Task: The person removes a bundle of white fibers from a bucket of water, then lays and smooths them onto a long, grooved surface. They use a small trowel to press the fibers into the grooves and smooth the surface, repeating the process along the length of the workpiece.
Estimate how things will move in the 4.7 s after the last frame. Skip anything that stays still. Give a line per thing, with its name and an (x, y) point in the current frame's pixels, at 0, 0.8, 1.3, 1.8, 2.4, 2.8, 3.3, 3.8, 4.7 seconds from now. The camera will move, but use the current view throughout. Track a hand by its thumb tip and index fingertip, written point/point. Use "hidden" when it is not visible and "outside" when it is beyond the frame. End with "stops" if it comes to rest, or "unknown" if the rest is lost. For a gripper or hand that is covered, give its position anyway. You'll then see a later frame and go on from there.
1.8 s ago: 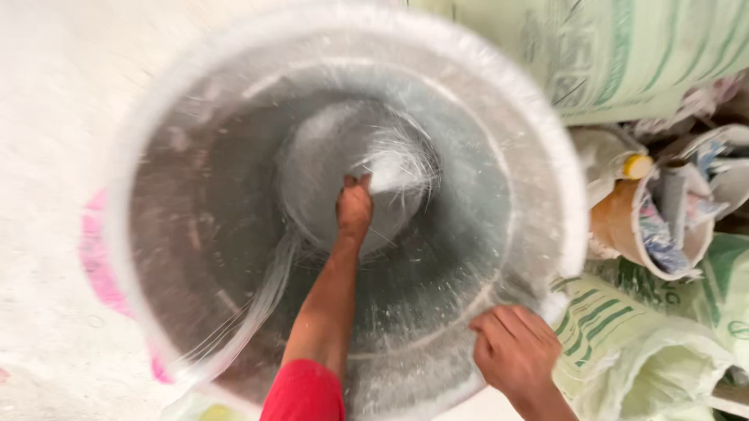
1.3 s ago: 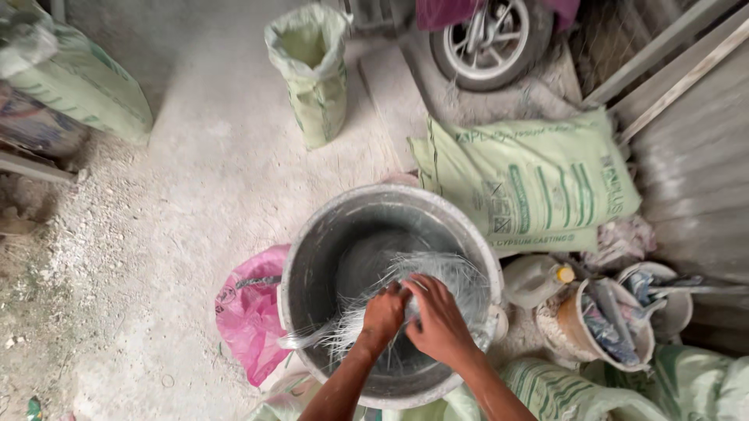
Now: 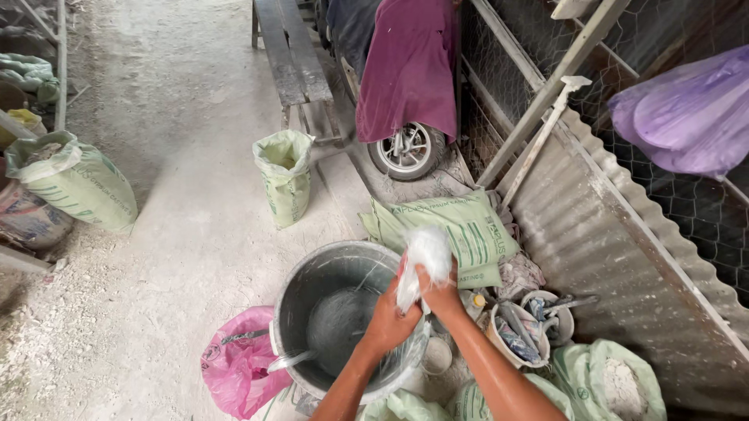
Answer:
bundle of white fibers: (424, 263) (510, 336) outside outside hidden hidden hidden hidden hidden
left hand: (416, 303)/(411, 271) (427, 318)/(423, 303) outside outside outside outside outside outside outside
right hand: (421, 262)/(424, 245) (505, 332)/(525, 317) outside outside unknown

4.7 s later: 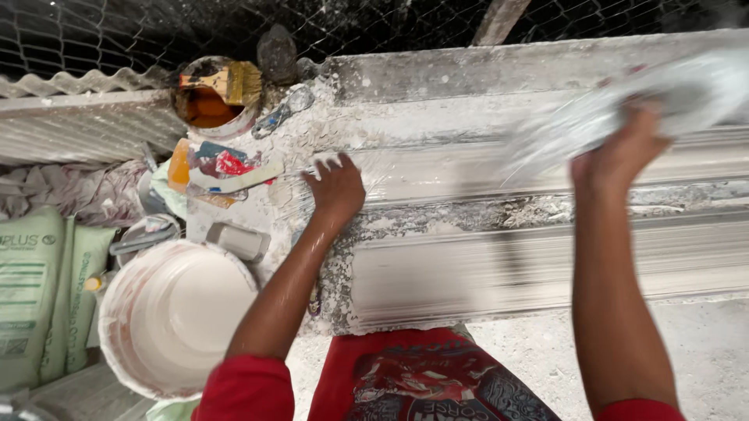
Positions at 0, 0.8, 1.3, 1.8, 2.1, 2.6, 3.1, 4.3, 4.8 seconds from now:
bundle of white fibers: (638, 105) (590, 119) (623, 124) (724, 89) (690, 101) (668, 124) (684, 130) (739, 111) (737, 129)
left hand: (370, 166)/(353, 150) (493, 179)/(488, 174) (490, 177)/(477, 170) (435, 173)/(430, 169) (510, 184)/(511, 186) (550, 194)/(553, 199) (585, 197)/(580, 192) (648, 187)/(648, 177) (672, 183)/(657, 177)
right hand: (639, 94)/(659, 95) (600, 116)/(603, 100) (632, 117)/(633, 101) (728, 89)/(718, 72) (723, 104)/(700, 91) (696, 119)/(684, 105) (724, 126)/(705, 110) outside/(738, 106) outside/(741, 123)

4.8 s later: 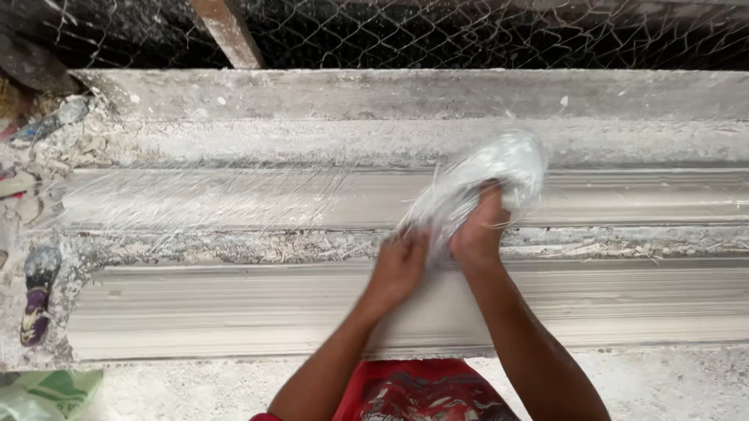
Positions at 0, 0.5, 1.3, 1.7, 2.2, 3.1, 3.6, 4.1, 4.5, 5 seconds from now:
bundle of white fibers: (486, 170) (545, 167) (573, 167) (595, 164) (701, 130) (710, 142) (659, 187) (735, 168) (724, 159) outside
left hand: (408, 223)/(412, 216) (388, 219)/(384, 200) (434, 230)/(439, 225) (459, 220)/(455, 212) (465, 196)/(455, 186) (537, 216)/(531, 217) (607, 243)/(606, 233) (467, 210)/(446, 205) (485, 203)/(481, 205) (539, 211)/(530, 217)
right hand: (519, 174)/(511, 163) (572, 180)/(540, 165) (598, 176)/(571, 161) (632, 176)/(594, 157) (725, 141)/(679, 124) (721, 149)/(684, 146) (700, 207)/(656, 192) outside/(726, 180) (748, 164)/(705, 153) (746, 169)/(738, 159)

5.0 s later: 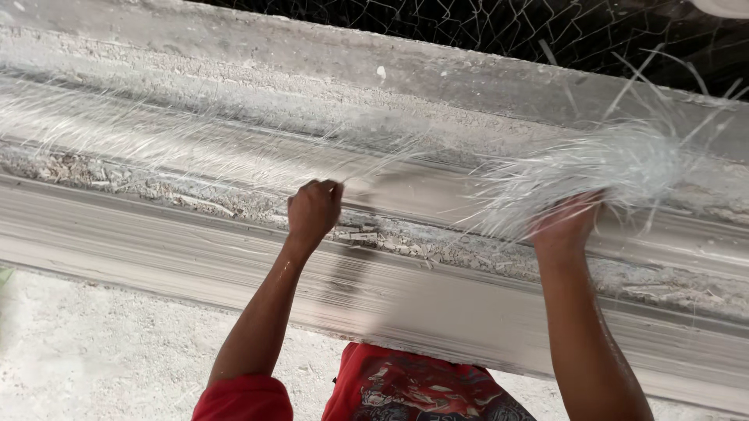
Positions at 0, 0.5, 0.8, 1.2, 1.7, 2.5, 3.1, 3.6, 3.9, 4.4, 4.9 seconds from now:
bundle of white fibers: (591, 170) (583, 168) (640, 186) outside outside outside outside outside outside outside outside
left hand: (334, 182)/(332, 188) (399, 214)/(404, 218) (390, 204)/(382, 186) (431, 202)/(427, 210) (393, 191)/(390, 188) (496, 213)/(493, 214) (503, 219)/(498, 222) (556, 255)/(552, 259) (550, 227)/(525, 206) (652, 248)/(635, 251) (537, 217)/(523, 225)
right hand: (573, 182)/(578, 170) (594, 191)/(570, 183) (649, 211)/(623, 189) outside/(736, 176) outside outside outside outside outside outside outside

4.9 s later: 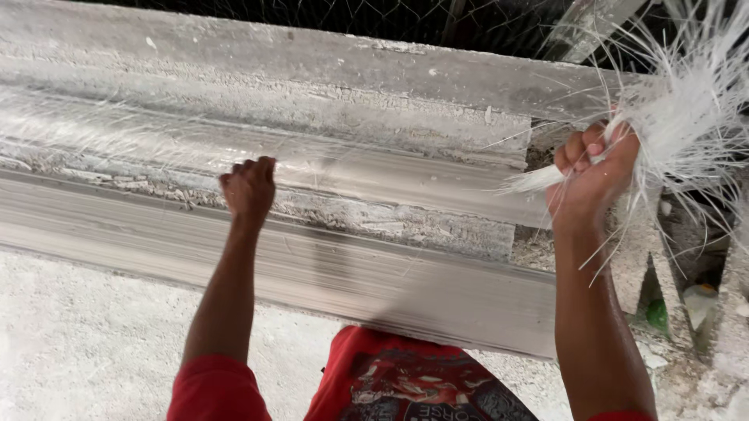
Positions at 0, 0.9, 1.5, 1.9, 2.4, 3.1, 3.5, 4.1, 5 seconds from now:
bundle of white fibers: (661, 123) (701, 161) outside (604, 187) outside (638, 196) outside outside outside
left hand: (270, 156)/(270, 167) (359, 180)/(340, 158) (375, 180)/(372, 187) (457, 211)/(462, 198) (454, 194)/(445, 204) (491, 223)/(489, 204) (496, 199)/(484, 200) (576, 209)/(564, 213) (541, 213)/(528, 213)
right hand: (630, 130)/(609, 114) (653, 153)/(621, 164) outside/(728, 165) (547, 186)/(523, 191) outside (609, 189)/(574, 186) outside outside outside

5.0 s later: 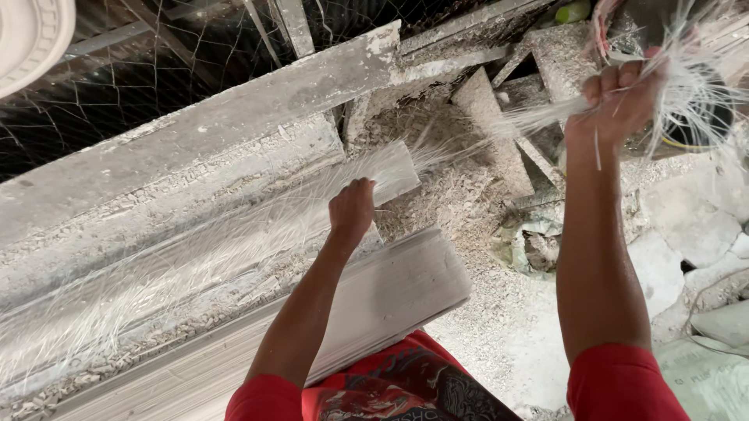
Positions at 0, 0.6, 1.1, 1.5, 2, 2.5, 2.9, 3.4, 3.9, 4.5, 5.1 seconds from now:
bundle of white fibers: (667, 84) (488, 133) (598, 58) (504, 75) (347, 119) (158, 266) (26, 218) outside outside outside outside
left hand: (375, 182)/(368, 188) (379, 183)/(370, 163) (311, 205)/(307, 215) (242, 236)/(241, 237) (104, 293)/(110, 294) (58, 345)/(39, 335) outside outside outside outside outside
right hand: (666, 60)/(648, 47) (479, 119)/(455, 119) (577, 42)/(556, 46) (489, 59)/(472, 62) (322, 104)/(318, 122) (132, 239)/(127, 246) outside/(2, 199) outside outside outside outside

